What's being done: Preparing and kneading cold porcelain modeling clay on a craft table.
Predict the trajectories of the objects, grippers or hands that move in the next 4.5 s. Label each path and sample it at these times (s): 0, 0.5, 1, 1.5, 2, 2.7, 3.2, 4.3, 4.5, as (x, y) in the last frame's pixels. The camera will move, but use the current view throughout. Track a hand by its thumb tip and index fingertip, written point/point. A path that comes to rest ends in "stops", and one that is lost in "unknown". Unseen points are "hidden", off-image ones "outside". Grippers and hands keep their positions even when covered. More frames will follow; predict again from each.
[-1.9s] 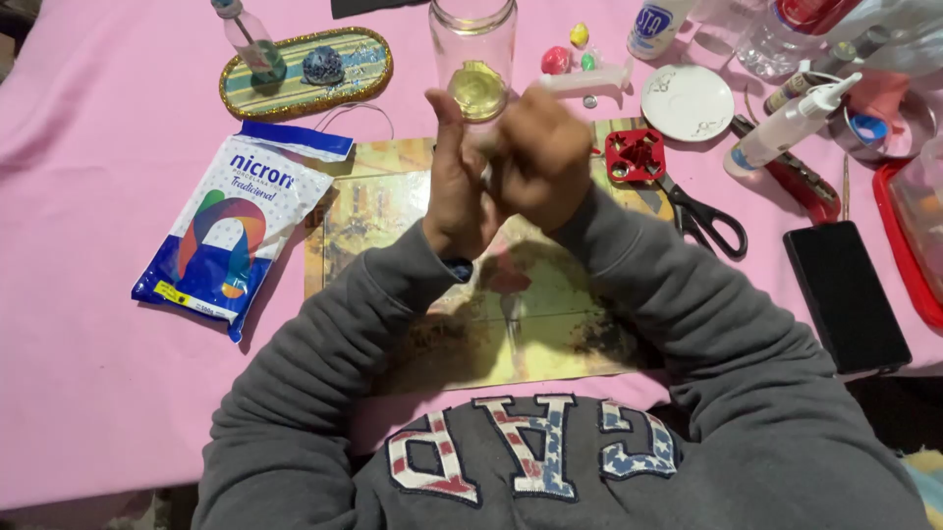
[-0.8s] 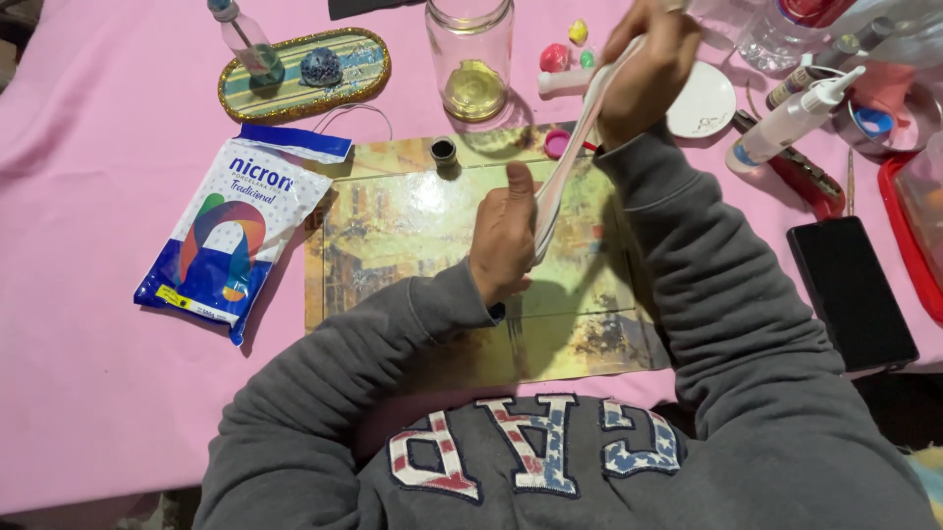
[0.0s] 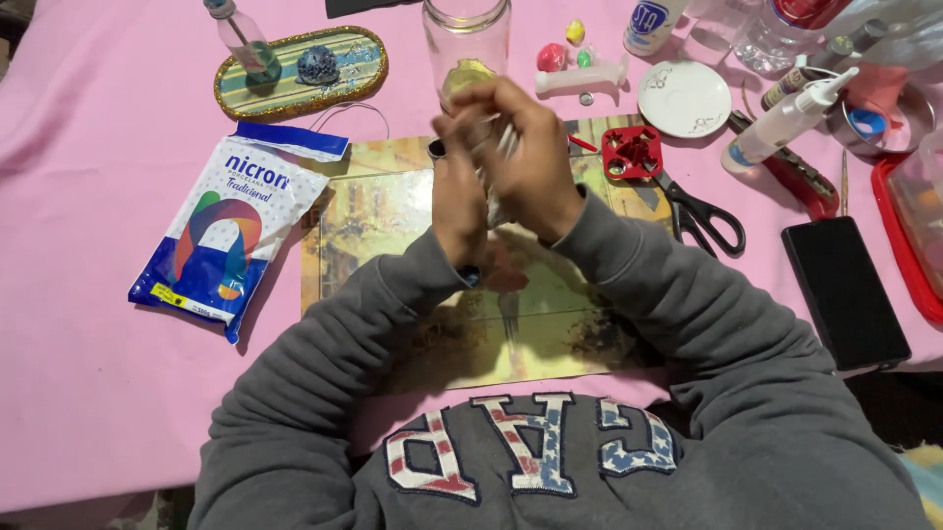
pale lump of cold porcelain clay: (498, 147) (525, 149) (551, 151) (467, 125) (500, 141) (534, 158) (516, 140) hidden hidden
left hand: (445, 129)/(497, 164) (462, 141)/(516, 182) (506, 162)/(527, 221) (390, 90)/(474, 135) (455, 130)/(505, 166) (506, 163)/(522, 220) (447, 129)/(534, 123) (436, 136)/(460, 157) (487, 145)/(509, 179)
right hand: (448, 126)/(451, 106) (473, 154)/(483, 193) (639, 24)/(584, 80) (505, 205)/(479, 128) (448, 147)/(450, 136) (560, 46)/(550, 105) (586, 87)/(571, 83) (426, 230)/(434, 187) (457, 160)/(478, 183)

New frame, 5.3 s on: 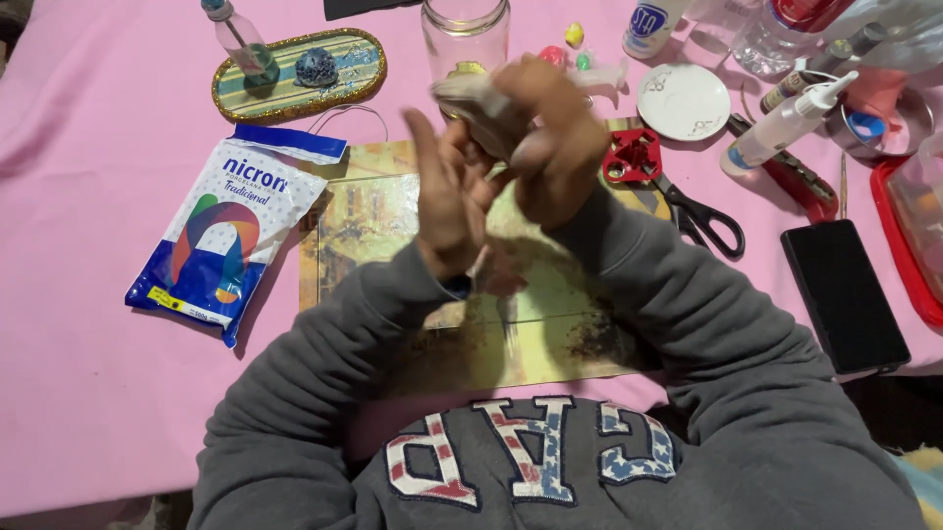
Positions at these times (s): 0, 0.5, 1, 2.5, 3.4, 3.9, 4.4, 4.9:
pale lump of cold porcelain clay: (483, 112) (474, 148) hidden (498, 141) (423, 167) (479, 146) (496, 171) (508, 174)
left hand: (405, 122)/(495, 110) (431, 127)/(503, 119) (425, 151)/(467, 180) (505, 171)/(504, 121) (376, 72)/(404, 131) (402, 116)/(496, 136) (487, 143)/(530, 155) (522, 226)/(514, 206)
right hand: (539, 157)/(499, 84) (464, 173)/(460, 77) (454, 170)/(482, 199) (481, 144)/(512, 81) (435, 203)/(462, 240) (474, 182)/(452, 81) (485, 149)/(492, 182) (477, 188)/(497, 199)

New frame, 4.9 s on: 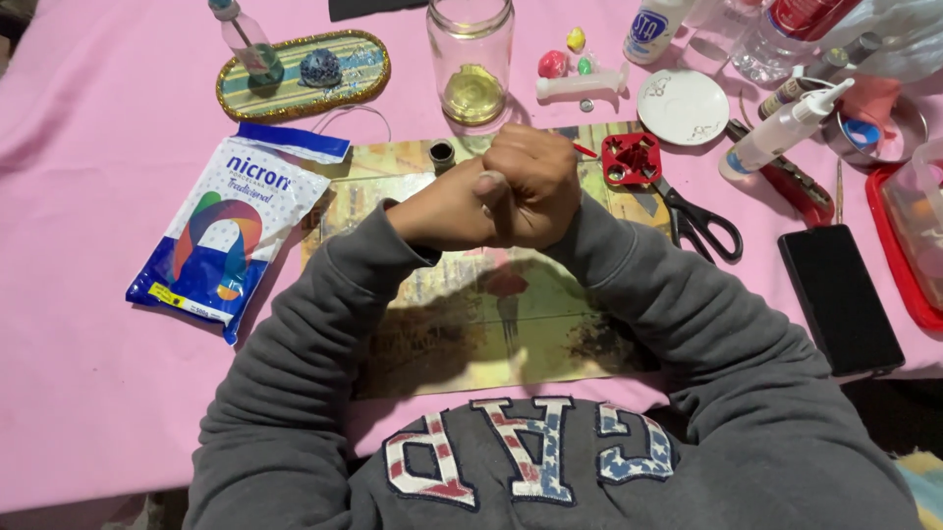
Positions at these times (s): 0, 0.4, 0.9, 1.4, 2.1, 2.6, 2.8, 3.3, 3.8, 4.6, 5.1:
pale lump of cold porcelain clay: (512, 175) (521, 177) (547, 149) (454, 98) (513, 194) (557, 160) (567, 144) (479, 149) (518, 155) (578, 163) (463, 122)
left hand: (525, 227)/(517, 208) (532, 203)/(524, 175) (559, 194)/(531, 188) (441, 87)/(488, 93) (512, 236)/(502, 223) (534, 216)/(519, 205) (559, 190)/(538, 199) (440, 87)/(500, 109) (456, 132)/(489, 178) (549, 217)/(528, 222) (391, 85)/(494, 123)
right hand: (483, 188)/(502, 199) (518, 91)/(530, 146) (594, 42)/(566, 104) (432, 220)/(470, 116) (530, 109)/(508, 176) (599, 26)/(589, 91) (660, 22)/(613, 76) (494, 152)/(505, 91) (507, 178)/(469, 187) outside/(675, 77) (493, 177)/(492, 128)

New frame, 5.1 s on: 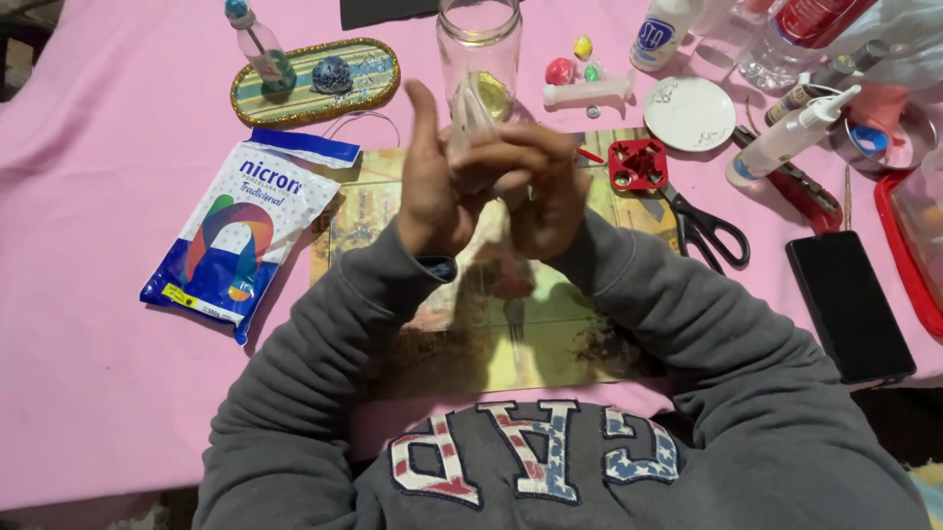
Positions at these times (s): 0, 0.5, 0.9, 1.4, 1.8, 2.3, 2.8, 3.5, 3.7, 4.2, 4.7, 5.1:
pale lump of cold porcelain clay: (471, 125) (505, 172) (525, 201) (541, 151) (463, 97) (477, 122) (506, 146) (545, 178) (580, 124) (485, 135) (503, 153) (515, 165)
left hand: (401, 88)/(502, 126) (469, 139)/(500, 166) (501, 153)/(535, 215) (511, 134)/(532, 184) (408, 88)/(497, 72) (433, 84)/(489, 104) (429, 109)/(479, 166) (532, 180)/(536, 236) (511, 174)/(524, 235) (427, 98)/(505, 114) (404, 114)/(472, 123) (472, 146)/(486, 185)
right hand: (501, 180)/(500, 131) (473, 184)/(462, 174) (522, 114)/(524, 174) (629, 46)/(580, 102) (446, 205)/(471, 110) (458, 150)/(470, 115) (454, 162)/(477, 183) (549, 114)/(569, 132) (653, 40)/(595, 68) (515, 142)/(512, 119) (462, 155)/(449, 131) (482, 186)/(493, 206)

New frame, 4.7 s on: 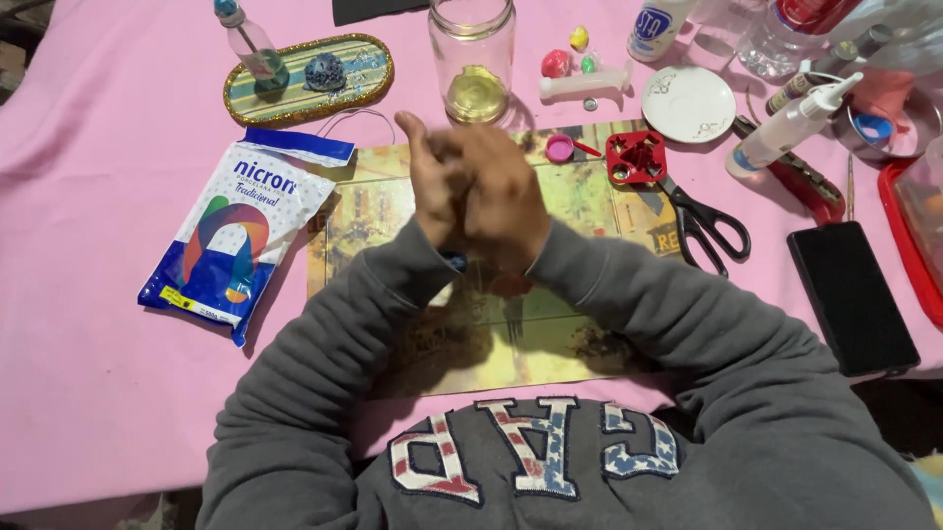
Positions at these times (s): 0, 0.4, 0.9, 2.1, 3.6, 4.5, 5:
pale lump of cold porcelain clay: (497, 155) (510, 167) (524, 179) hidden (469, 153) (408, 128) (453, 121)
small pink lid: (558, 149) (558, 149) (558, 149) (558, 149) hidden (550, 152) (533, 144)
left hand: (397, 118)/(466, 125) (466, 148)/(481, 187) (507, 176)/(525, 201) (452, 135)/(498, 169) (470, 123)/(519, 96) (343, 63)/(421, 106) (434, 127)/(470, 76)
right hand: (455, 159)/(442, 134) (474, 191)/(488, 209) (550, 106)/(541, 112) (435, 189)/(462, 188) (554, 115)/(550, 111) (567, 151)/(545, 133) (519, 159)/(525, 148)

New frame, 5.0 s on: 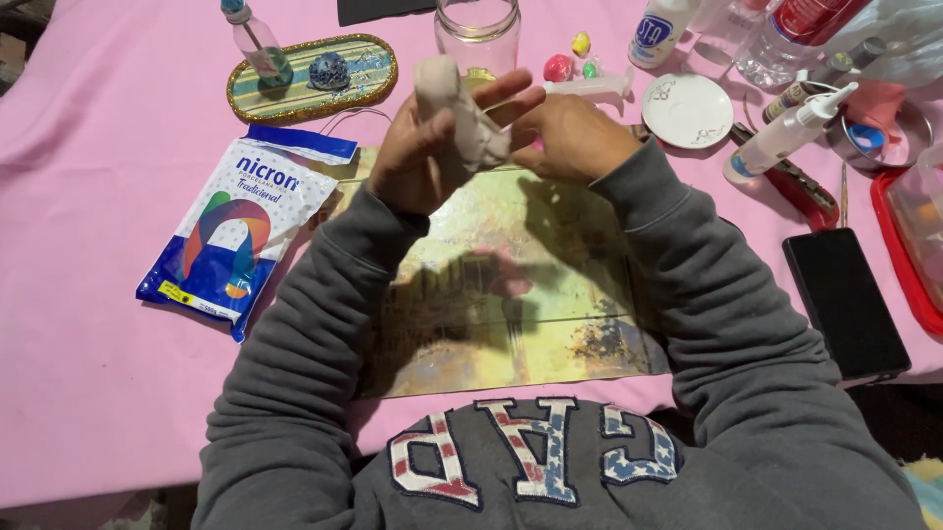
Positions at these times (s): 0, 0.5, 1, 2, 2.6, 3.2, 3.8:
pale lump of cold porcelain clay: (463, 118) (383, 81) (387, 116) (401, 116) (382, 68) (448, 198) (441, 199)
small dark pigment jar: hidden hidden hidden hidden (490, 140) (510, 198) (505, 200)
small pink lid: (536, 144) (465, 139) hidden hidden hidden (536, 194) (528, 193)
left hand: (443, 123)/(480, 73) (400, 72)/(416, 103) (334, 47)/(391, 111) (384, 48)/(402, 124) (434, 72)/(428, 90) (502, 197)/(499, 188) (504, 204)/(491, 191)
right hand: (523, 158)/(528, 148) (450, 153)/(461, 129) (457, 166)/(444, 138) (446, 168)/(442, 153) (491, 139)/(481, 123) (512, 236)/(511, 172) (518, 218)/(513, 162)

